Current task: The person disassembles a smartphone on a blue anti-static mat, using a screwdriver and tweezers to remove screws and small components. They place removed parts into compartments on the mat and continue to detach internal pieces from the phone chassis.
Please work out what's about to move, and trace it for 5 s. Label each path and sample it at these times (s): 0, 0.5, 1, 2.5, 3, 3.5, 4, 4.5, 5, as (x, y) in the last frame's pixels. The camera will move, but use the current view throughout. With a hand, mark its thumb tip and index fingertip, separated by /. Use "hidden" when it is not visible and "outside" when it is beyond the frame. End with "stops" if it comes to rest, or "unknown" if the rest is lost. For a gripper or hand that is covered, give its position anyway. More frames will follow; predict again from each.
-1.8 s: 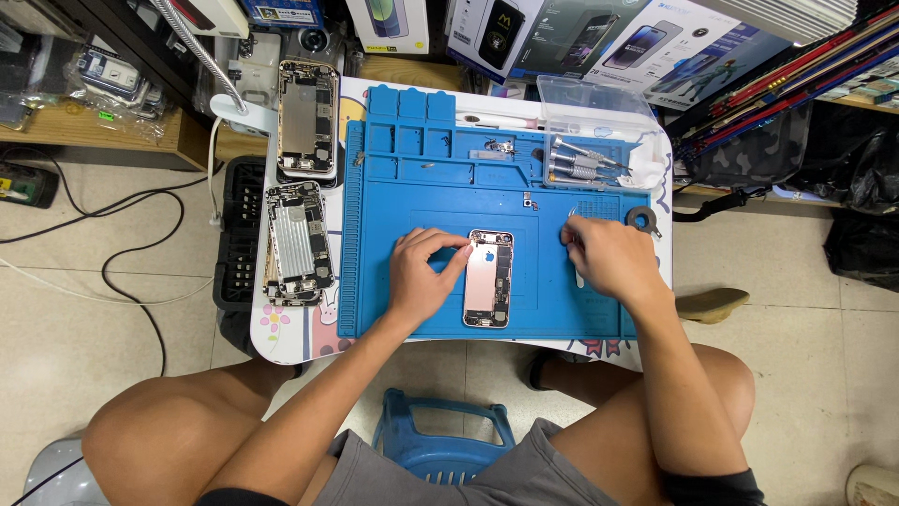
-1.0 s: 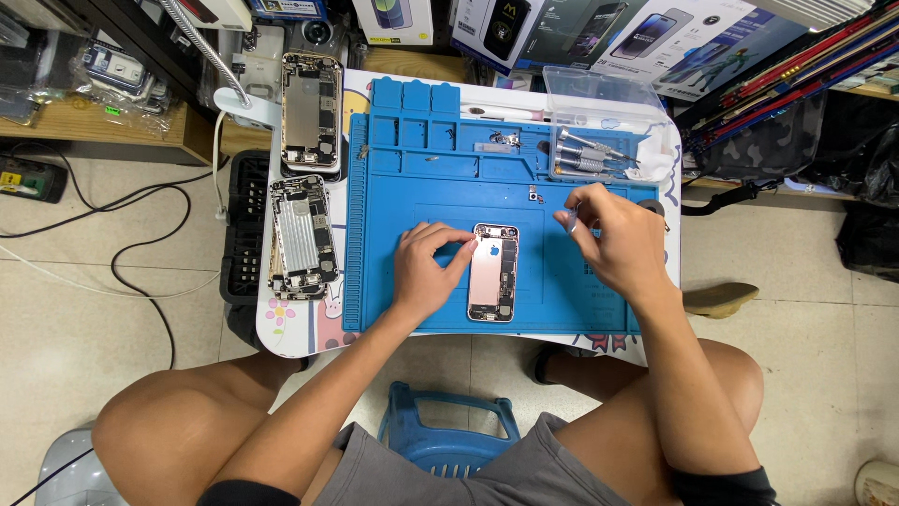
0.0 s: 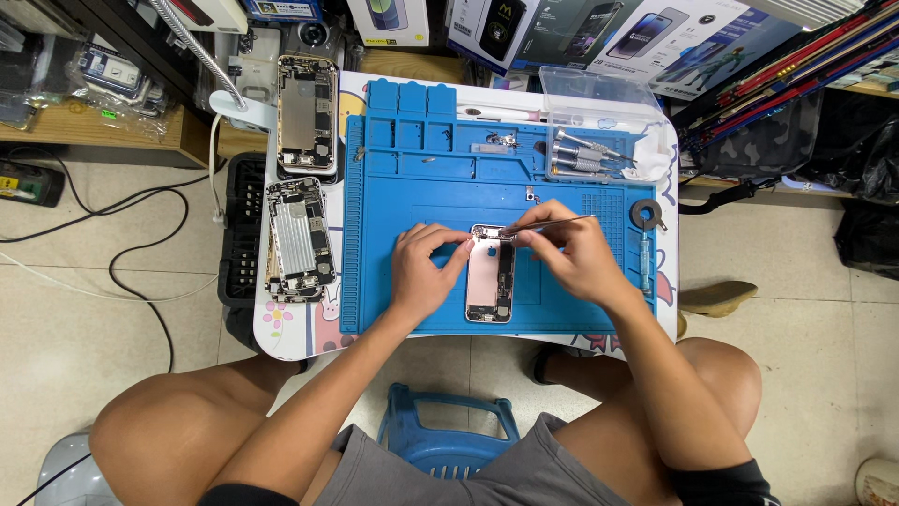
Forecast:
metal tweezers: (541, 226) (521, 233) (518, 234) (520, 238) stops
right hand: (519, 233)/(514, 225) (497, 240)/(493, 236) (492, 241)/(489, 238) stops

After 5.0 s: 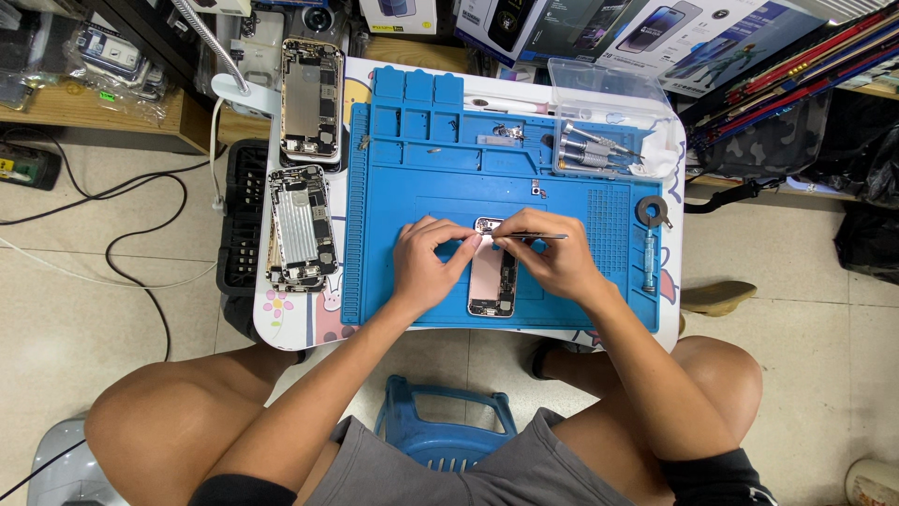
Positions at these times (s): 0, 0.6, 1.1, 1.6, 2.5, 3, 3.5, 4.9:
metal tweezers: (527, 236) (529, 235) (533, 225) (512, 227) (507, 227) (505, 228) (504, 228) (499, 233)
left hand: (479, 236)/(478, 238) (478, 238)/(479, 239) (476, 236)/(478, 235) (448, 229)/(450, 231) (438, 245)/(445, 239) (437, 248)/(447, 240) (439, 248)/(447, 241) (438, 244)/(439, 228)
right hand: (499, 237)/(491, 237) (499, 236)/(492, 237) (504, 229)/(500, 228) (489, 231)/(485, 226) (486, 233)/(482, 225) (484, 233)/(479, 225) (483, 232)/(478, 224) (477, 235)/(474, 227)

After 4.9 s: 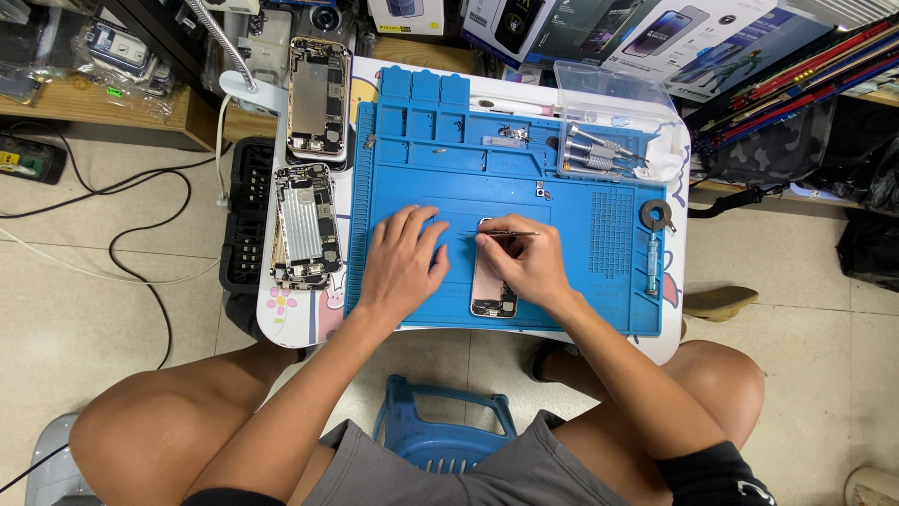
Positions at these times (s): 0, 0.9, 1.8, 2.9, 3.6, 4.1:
metal tweezers: (503, 235) (497, 235) (483, 234) (477, 203) stops
right hand: (481, 236)/(478, 228) (477, 235)/(473, 228) (461, 234)/(461, 232) (460, 201)/(454, 196) stops

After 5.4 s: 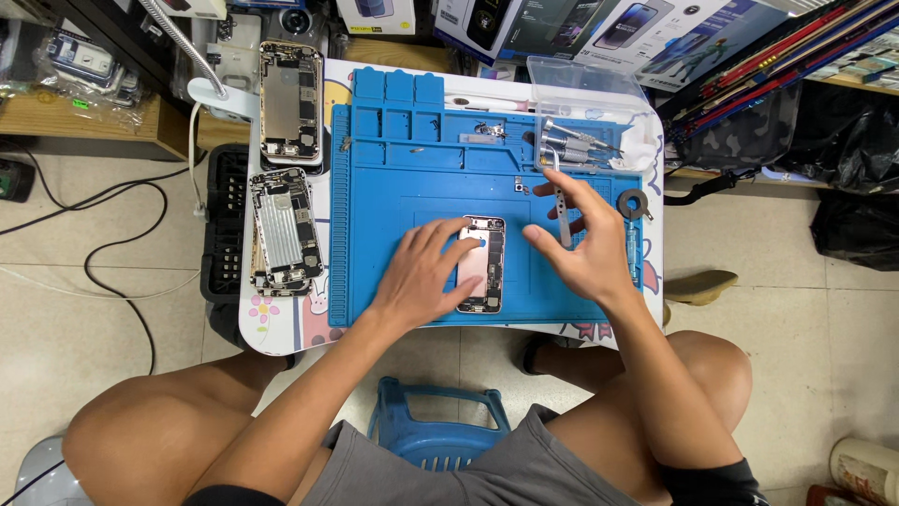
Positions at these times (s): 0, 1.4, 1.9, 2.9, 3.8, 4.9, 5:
metal tweezers: (562, 211) (592, 225) (595, 230) (578, 221) stops
light blue precision screwdriver: (632, 247) hidden hidden (631, 233) (575, 234) (519, 240) (516, 239)
left hand: (476, 279)/(477, 246) (483, 298)/(479, 249) (486, 299)/(477, 234) (495, 308)/(491, 245) (491, 301)/(482, 245) stops
right hand: (527, 223)/(545, 170) (578, 232)/(585, 218) (583, 241)/(589, 223) (630, 242)/(639, 249) (551, 229)/(562, 225) (504, 239)/(510, 230) (503, 237)/(511, 224)

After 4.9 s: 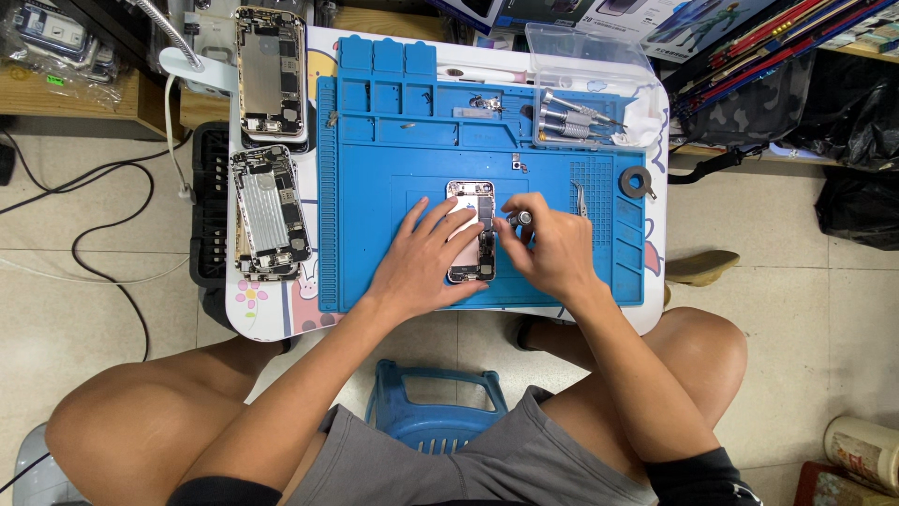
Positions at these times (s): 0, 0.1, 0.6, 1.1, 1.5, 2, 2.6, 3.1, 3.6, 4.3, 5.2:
light blue precision screwdriver: (517, 221) (514, 220) (488, 208) (487, 209) (492, 212) (489, 210) (496, 218) (491, 216) (500, 219) (498, 218) (506, 224)

